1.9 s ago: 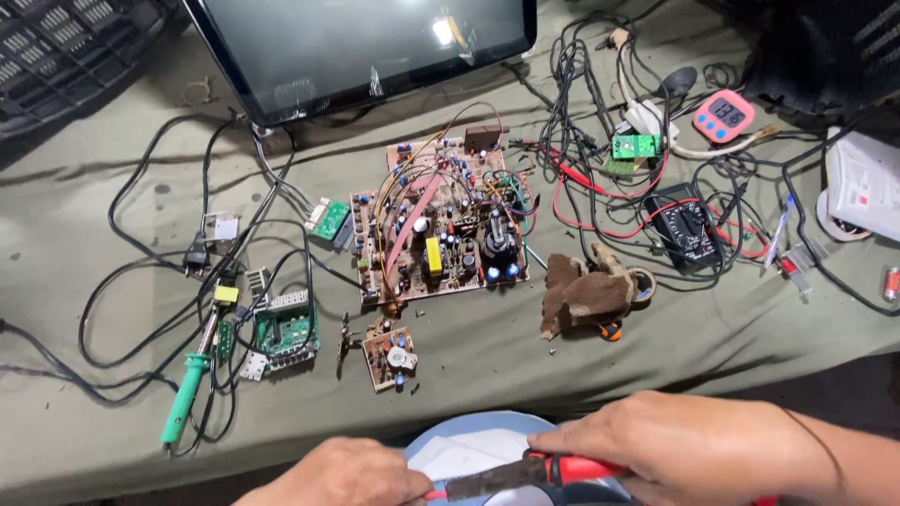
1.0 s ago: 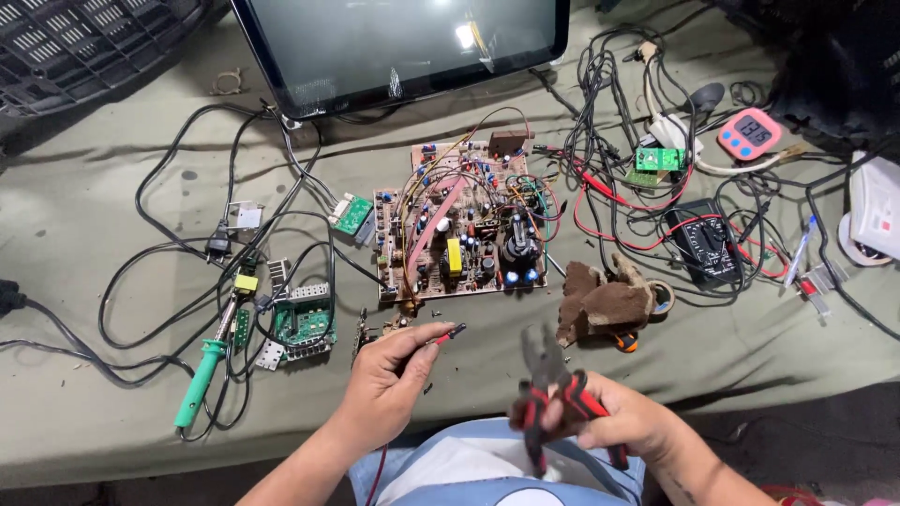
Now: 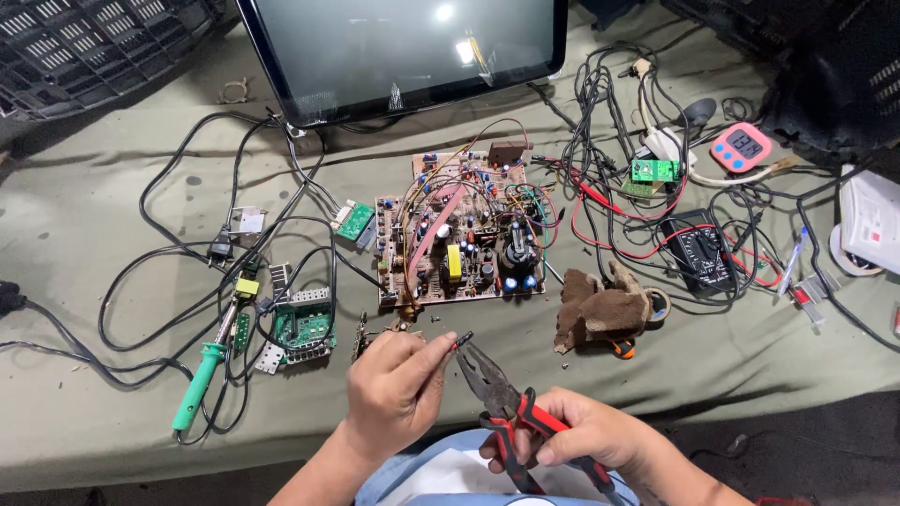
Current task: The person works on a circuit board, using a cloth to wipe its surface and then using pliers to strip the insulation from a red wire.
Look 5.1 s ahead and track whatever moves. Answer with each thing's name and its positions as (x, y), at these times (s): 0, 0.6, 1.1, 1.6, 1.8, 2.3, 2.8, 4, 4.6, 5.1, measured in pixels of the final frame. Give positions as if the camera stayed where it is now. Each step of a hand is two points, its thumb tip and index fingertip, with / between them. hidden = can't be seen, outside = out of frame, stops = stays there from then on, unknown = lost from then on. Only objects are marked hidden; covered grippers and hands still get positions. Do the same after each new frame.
red and black pliers: (515, 415) (551, 391) (524, 392) (517, 435) (536, 411) (512, 336) (512, 345) (495, 391) (489, 416) (534, 413)
red wire with black tip: (451, 347) (453, 388) (439, 359) (431, 353) (451, 350) hidden hidden (413, 398) (470, 351) (460, 364)
left hand: (443, 354)/(450, 336) (449, 396)/(454, 380) (433, 363)/(443, 375) (426, 343)/(442, 364) (444, 365)/(465, 347) (459, 377)/(476, 356) (469, 382)/(470, 360) (415, 393)/(413, 407) (458, 366)/(474, 346) (458, 371)/(470, 361)
right hand: (543, 462)/(527, 469) (554, 402)/(531, 366) (528, 430)/(509, 406) (532, 486)/(509, 474) (546, 465)/(507, 419) (541, 367)/(510, 313) (531, 365)/(512, 318) (506, 421)/(498, 406) (506, 449)/(507, 413) (571, 462)/(530, 452)

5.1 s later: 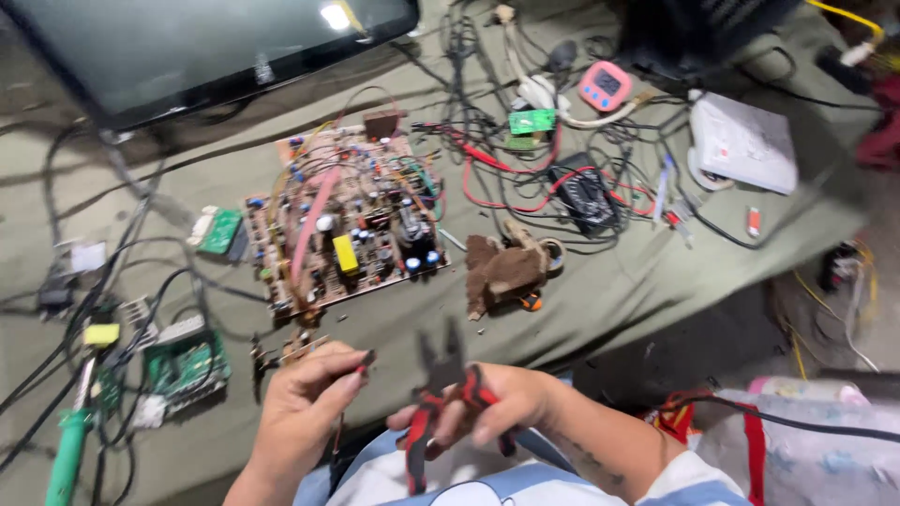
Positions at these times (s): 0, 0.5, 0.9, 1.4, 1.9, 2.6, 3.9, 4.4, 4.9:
red and black pliers: (447, 396) (431, 414) (408, 418) (462, 324) (444, 301) stops
red wire with black tip: (360, 368) (355, 363) (330, 367) (320, 395) (313, 413) (330, 342) (358, 339) (305, 352) (235, 369)
thin metal tweezers: hidden hidden hidden hidden hidden (656, 261) (383, 372) (402, 361) (401, 356)
left hand: (359, 376)/(370, 363) (347, 367)/(363, 357) (330, 378)/(341, 367) unknown
right hand: (482, 442)/(443, 442) (459, 476)/(414, 487) (427, 443)/(434, 465) (462, 339)/(500, 346) (604, 237)/(597, 229) (659, 277)/(661, 251) (392, 388)/(371, 347) (416, 384)/(394, 363) (419, 388)/(399, 363)

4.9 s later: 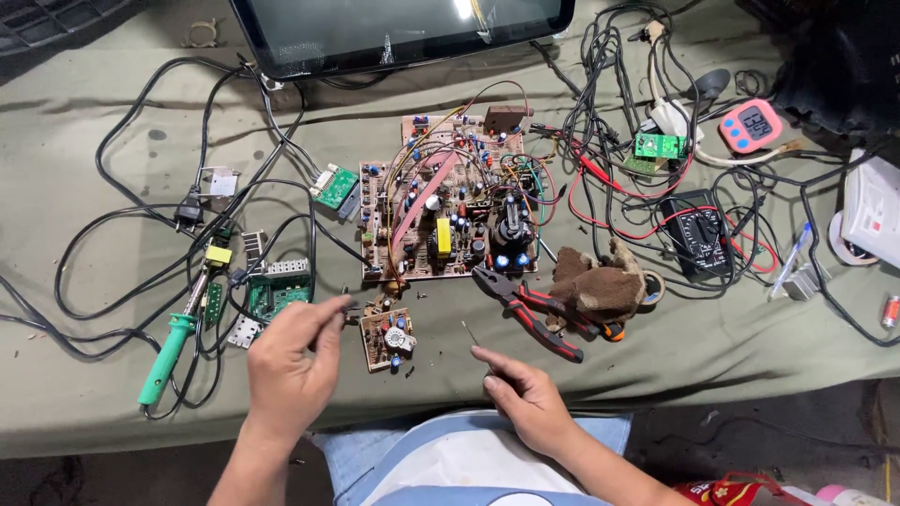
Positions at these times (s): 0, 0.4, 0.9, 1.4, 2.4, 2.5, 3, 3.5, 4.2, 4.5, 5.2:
red wire with black tip: (343, 312) (249, 362) (439, 337) (451, 325) (425, 327) (425, 326) (436, 315) (465, 306) (465, 304) (463, 304) (467, 313)
thin metal tweezers: (477, 344) (475, 359) (481, 358) (476, 352) (478, 348) (475, 346) (478, 343) (483, 332) (480, 326) (477, 325) (508, 290)
left hand: (340, 317)/(348, 300) (179, 297)/(177, 282) (442, 344)/(457, 336) (450, 327)/(465, 310) (443, 319)/(447, 309) (442, 318)/(446, 315) (444, 313)/(456, 311) (463, 314)/(473, 297) (466, 312)/(471, 293) (464, 312)/(470, 294) (467, 322)/(471, 304)
right hand: (488, 381)/(472, 351) (489, 386)/(477, 378) (496, 375)/(477, 345) (488, 373)/(473, 336) (482, 364)/(463, 324) (479, 365)/(461, 321) (474, 357)/(466, 315) (492, 347)/(480, 310) (484, 338)/(471, 303) (481, 339)/(468, 304) (505, 301)/(502, 272)

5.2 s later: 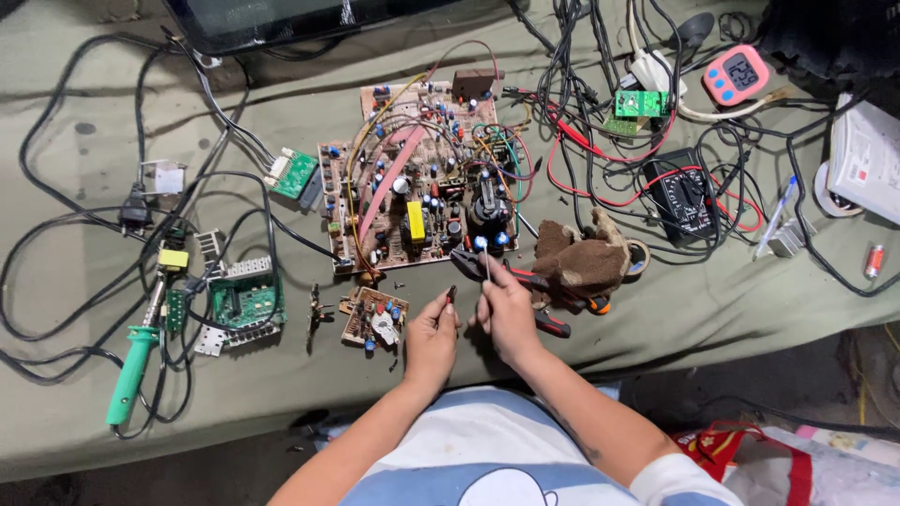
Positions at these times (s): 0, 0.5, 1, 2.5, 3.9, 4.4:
red wire with black tip: (447, 299) (442, 297) (456, 329) (449, 293) (455, 292) (446, 288)
thin metal tweezers: (488, 273) (466, 307) (493, 315) (474, 315) (470, 321) (464, 311)
left hand: (448, 309)/(450, 290) (440, 300)/(453, 291) (455, 333)/(469, 320) (438, 311)/(454, 288) (452, 304)/(458, 287) (442, 294)/(450, 282)
right hand: (486, 285)/(481, 254) (471, 314)/(460, 302) (493, 312)/(481, 306) (477, 322)/(461, 284) (469, 322)/(460, 281) (463, 323)/(454, 280)

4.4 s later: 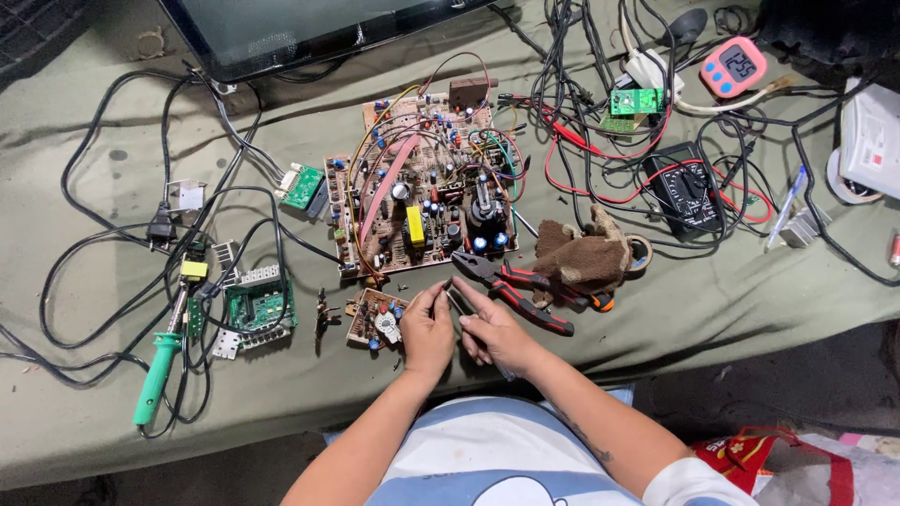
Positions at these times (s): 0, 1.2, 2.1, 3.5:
right hand: (461, 322)/(453, 281) (468, 295)/(463, 270) (458, 316)/(451, 286) (459, 302)/(457, 285)

